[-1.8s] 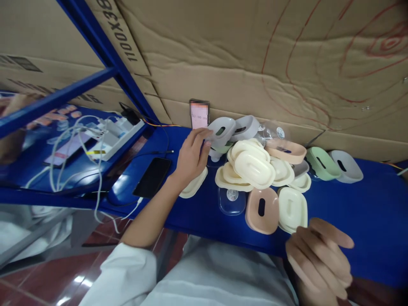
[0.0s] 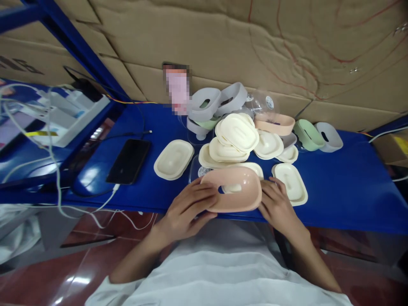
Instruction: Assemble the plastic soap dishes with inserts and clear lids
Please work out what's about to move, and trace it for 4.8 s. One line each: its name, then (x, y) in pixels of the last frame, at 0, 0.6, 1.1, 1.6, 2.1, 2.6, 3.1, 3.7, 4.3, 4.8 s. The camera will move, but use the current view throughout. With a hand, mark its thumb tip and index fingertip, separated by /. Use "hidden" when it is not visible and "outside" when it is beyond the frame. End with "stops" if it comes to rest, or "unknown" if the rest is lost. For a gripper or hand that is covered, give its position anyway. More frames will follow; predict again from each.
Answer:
pink slotted soap dish insert: (231, 189) (239, 195) (238, 190) (238, 191) (238, 191) (236, 194) (235, 189) (232, 192) (229, 198) (228, 199)
cream soap dish base: (247, 173) (240, 210) (238, 191) (238, 192) (238, 191) hidden hidden hidden hidden hidden
clear lid with round sticker: (200, 172) (200, 172) (200, 172) (200, 172) (199, 184) (230, 199) (236, 187) (232, 189) (229, 196) (228, 196)
left hand: (213, 214)/(218, 204) (239, 222)/(235, 208) (227, 208)/(233, 201) (214, 206)/(222, 203) (206, 197)/(200, 191) (223, 216)/(229, 196) (226, 203)/(233, 183) (224, 207)/(227, 190) (220, 215)/(221, 203) (221, 215)/(220, 206)
right hand: (255, 196)/(248, 189) (250, 212)/(245, 193) (251, 206)/(244, 191) (322, 214)/(295, 212) (249, 210)/(242, 196) (246, 209)/(256, 183) (251, 204)/(249, 180) (247, 207)/(243, 188) (244, 213)/(238, 200) (244, 214)/(238, 202)

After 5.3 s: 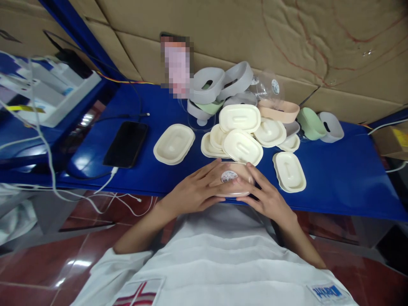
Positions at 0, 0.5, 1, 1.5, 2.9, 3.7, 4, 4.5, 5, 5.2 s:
pink slotted soap dish insert: (231, 180) (231, 180) (230, 179) (230, 179) hidden (327, 165) stops
pink slotted soap dish insert: (279, 110) (279, 110) (279, 110) (279, 110) (279, 110) (239, 172) (233, 176) (231, 181) stops
cream soap dish base: (243, 147) (243, 147) (243, 147) (243, 147) (235, 180) (232, 187) (232, 178) (231, 184) stops
clear lid with round sticker: (230, 178) (231, 176) (230, 177) (230, 177) hidden (331, 161) stops
clear lid with round sticker: hidden hidden hidden hidden hidden hidden (278, 117) (278, 124) (251, 163) (237, 182)
left hand: (222, 197)/(236, 181) (222, 195)/(237, 176) (221, 196)/(235, 173) (221, 194)/(233, 170) (223, 195)/(226, 187) (219, 191)/(229, 172) (219, 189)/(227, 179) (222, 194)/(224, 186) (220, 194)/(228, 175) (219, 194)/(228, 176)
right hand: (242, 198)/(236, 179) (244, 195)/(242, 178) (241, 196)/(236, 179) (243, 195)/(239, 175) (296, 133)/(297, 132) (256, 188)/(253, 176) (241, 197)/(232, 183) (278, 132)/(273, 124) unknown

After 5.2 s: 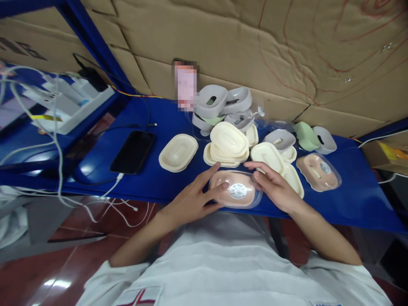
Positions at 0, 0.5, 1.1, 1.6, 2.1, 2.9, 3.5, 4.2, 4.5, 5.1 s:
pink slotted soap dish insert: (232, 190) (233, 186) (232, 188) (231, 188) (307, 178) (341, 169) stops
cream soap dish base: (267, 158) (267, 158) (267, 158) (267, 158) (267, 158) (267, 158) (265, 158) (230, 185) (220, 191) (218, 187)
clear lid with round sticker: (238, 190) (234, 184) (232, 185) (231, 186) (317, 174) (343, 166) stops
left hand: (220, 202)/(230, 183) (224, 205)/(230, 176) (222, 203)/(230, 187) (223, 203)/(231, 183) (223, 207)/(229, 180) (215, 185)/(219, 169) (214, 186)/(220, 174) (190, 171)/(192, 160) (182, 170)/(186, 163) (181, 169)/(190, 163)
right hand: (255, 172)/(244, 165) (238, 204)/(235, 175) (240, 205)/(232, 184) (240, 204)/(231, 183) (292, 194)/(315, 171) (290, 192)/(293, 176) (264, 178)/(263, 168) (249, 205)/(245, 202) (239, 208)/(231, 206) (251, 195)/(244, 195)

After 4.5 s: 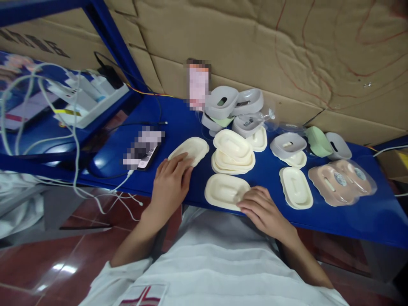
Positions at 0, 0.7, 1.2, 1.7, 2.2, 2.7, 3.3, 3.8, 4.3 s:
cream soap dish base: (228, 192) (226, 188) (226, 188) (227, 188) (231, 193) (230, 190) (236, 189) (236, 190) (232, 187)
gray slotted soap dish insert: (247, 102) (247, 102) (247, 102) (272, 106) (234, 180) (231, 182) (236, 185) (236, 187) (232, 184)
clear lid with round sticker: hidden hidden hidden hidden (258, 110) (258, 110) (258, 110) (258, 110) (269, 103)
left hand: (191, 169)/(195, 161) (189, 167)/(198, 162) (212, 186)/(217, 176) (223, 203)/(228, 196) (223, 200)/(228, 183) (222, 200)/(228, 176) (225, 204)/(232, 192) (224, 204)/(230, 195) (221, 201)/(226, 182)
right hand: (246, 211)/(237, 209) (260, 199)/(253, 198) (270, 149)/(273, 143) (277, 120)/(272, 111) (247, 200)/(237, 190) (248, 199)/(239, 191) (248, 203)/(243, 193) (253, 185)/(245, 172) (268, 122)/(271, 100)

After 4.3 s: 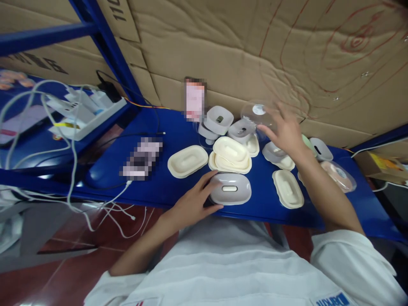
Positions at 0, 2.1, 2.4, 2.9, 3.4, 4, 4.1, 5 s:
cream soap dish base: (188, 161) (193, 180) (217, 193) (231, 191) (230, 198) (233, 193) stops
cream soap dish base: (288, 189) hidden (267, 175) (267, 174) (267, 174) (266, 173) (266, 174) (267, 178)
gray slotted soap dish insert: (229, 189) (363, 203) stops
gray slotted soap dish insert: (274, 152) (274, 152) (274, 152) (272, 155) (233, 187) (233, 190) (233, 191) (230, 191)
clear lid with round sticker: (258, 115) (367, 200) stops
clear lid with round sticker: hidden (261, 127) (261, 127) (261, 127) (261, 127) (261, 127) (261, 127) (263, 136)
left hand: (220, 206)/(224, 187) (188, 195)/(189, 179) (204, 207)/(212, 192) (221, 207)/(228, 188) (221, 206)/(228, 190) (221, 208)/(227, 193) (220, 208)/(228, 193) (218, 207)/(223, 199)

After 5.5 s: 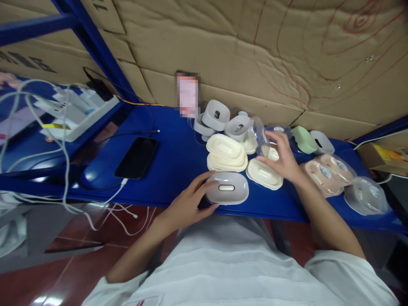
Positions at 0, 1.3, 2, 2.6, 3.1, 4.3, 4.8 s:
cream soap dish base: (265, 173) (264, 172) (226, 188) (226, 188) (227, 196) (227, 191) hidden
gray slotted soap dish insert: (226, 188) (189, 184) (178, 152) stops
gray slotted soap dish insert: (238, 128) (238, 128) (238, 128) (258, 132) (228, 185) (226, 188) (226, 189)
clear lid with round sticker: (260, 137) (188, 181) (177, 148) stops
clear lid with round sticker: (243, 116) (243, 116) (243, 116) (243, 116) (243, 116) (241, 175) (226, 185)
left hand: (216, 203)/(221, 186) (187, 202)/(180, 182) (219, 206)/(226, 196) (216, 202)/(224, 191) (218, 204)/(225, 189) (219, 205)/(219, 179) (218, 205)/(218, 175)
right hand: (256, 159)/(264, 130) (258, 187)/(258, 167) (254, 159)/(242, 142) (259, 148)/(256, 133) (229, 207)/(224, 188) (255, 175)/(248, 171) (234, 206)/(222, 198)

